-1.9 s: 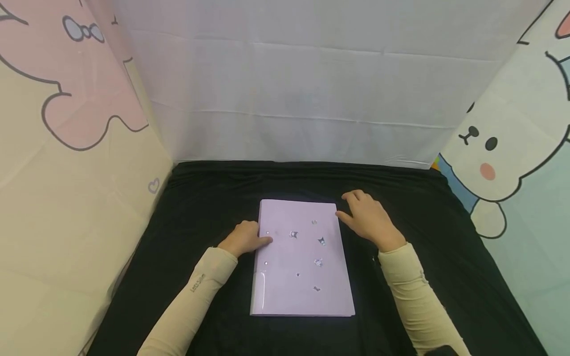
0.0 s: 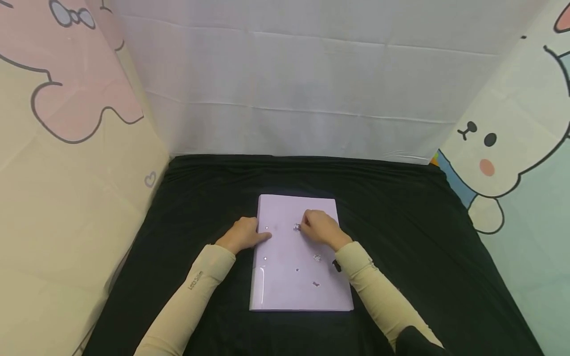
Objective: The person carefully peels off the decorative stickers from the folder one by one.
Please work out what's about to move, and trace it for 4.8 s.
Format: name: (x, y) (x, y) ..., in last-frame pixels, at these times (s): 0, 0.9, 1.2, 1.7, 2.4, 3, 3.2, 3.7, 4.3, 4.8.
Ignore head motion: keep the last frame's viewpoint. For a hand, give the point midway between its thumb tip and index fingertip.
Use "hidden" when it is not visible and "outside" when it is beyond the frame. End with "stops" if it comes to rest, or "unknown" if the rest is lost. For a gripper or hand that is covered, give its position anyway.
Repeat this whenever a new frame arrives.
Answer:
purple cartoon character sticker: (297, 227) (353, 223) (362, 226) stops
right hand: (303, 224) (359, 222) (368, 226) (370, 227) (343, 220) (311, 216) stops

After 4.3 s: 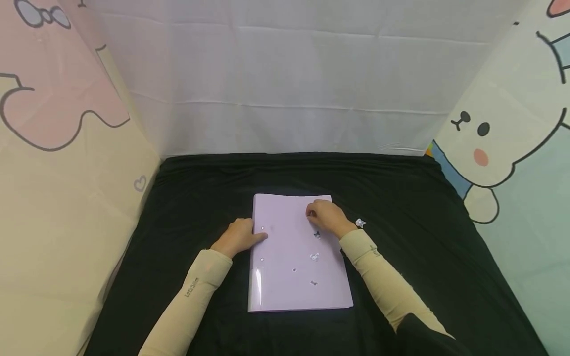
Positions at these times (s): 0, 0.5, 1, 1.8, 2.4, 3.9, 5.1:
round pale sticker: hidden hidden hidden hidden (310, 216) (345, 215) (345, 215)
right hand: (307, 216) (307, 216) (308, 216) (307, 214) (309, 210) (352, 212) (318, 233)

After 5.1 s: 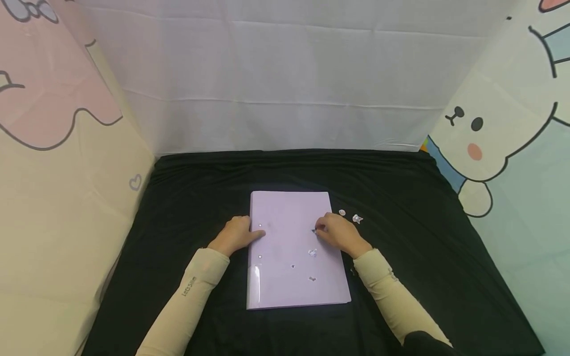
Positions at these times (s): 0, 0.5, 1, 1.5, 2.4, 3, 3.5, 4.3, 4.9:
dark-eared cartoon character sticker: (314, 230) (315, 231) (314, 232) (337, 232) (349, 229) stops
right hand: (316, 230) (315, 229) (316, 231) (338, 230) (355, 229) (339, 231) (319, 244) (315, 251) (315, 251)

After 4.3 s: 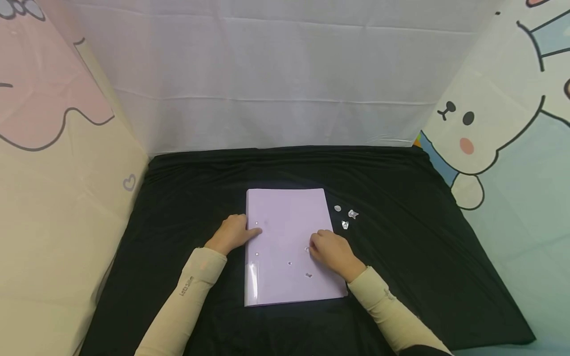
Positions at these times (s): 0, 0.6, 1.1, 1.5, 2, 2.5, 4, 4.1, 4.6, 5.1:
white and lilac cartoon sticker: (309, 248) (308, 248) (311, 248) (344, 233) (361, 232) stops
right hand: (312, 247) (312, 247) (317, 244) (349, 235) (365, 232) (365, 230) (290, 262) stops

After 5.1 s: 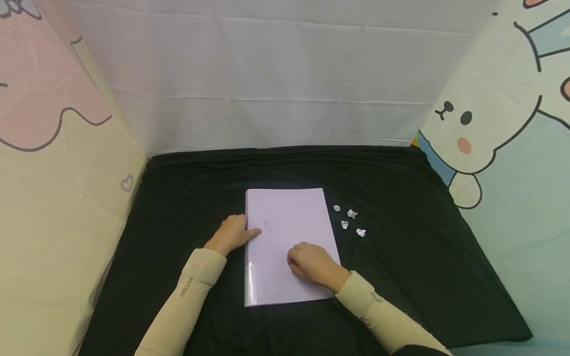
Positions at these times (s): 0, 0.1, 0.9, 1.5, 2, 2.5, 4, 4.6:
tiny round sticker: (289, 263) (290, 263) (289, 263) (289, 263) (319, 251) (342, 245) stops
right hand: (289, 264) (290, 263) (289, 264) (292, 264) (323, 248) (344, 245) (304, 277) (310, 276)

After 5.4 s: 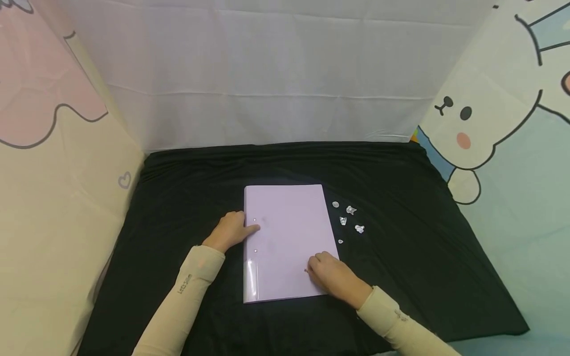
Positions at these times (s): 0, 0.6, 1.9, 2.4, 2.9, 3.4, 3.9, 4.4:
small dark elongated sticker: (306, 270) (307, 270) (307, 270) (323, 266) (339, 262) (355, 258) (355, 257) hidden
right hand: (309, 270) (311, 271) (313, 272) (309, 268) (334, 256) (358, 258) (358, 257) (337, 243)

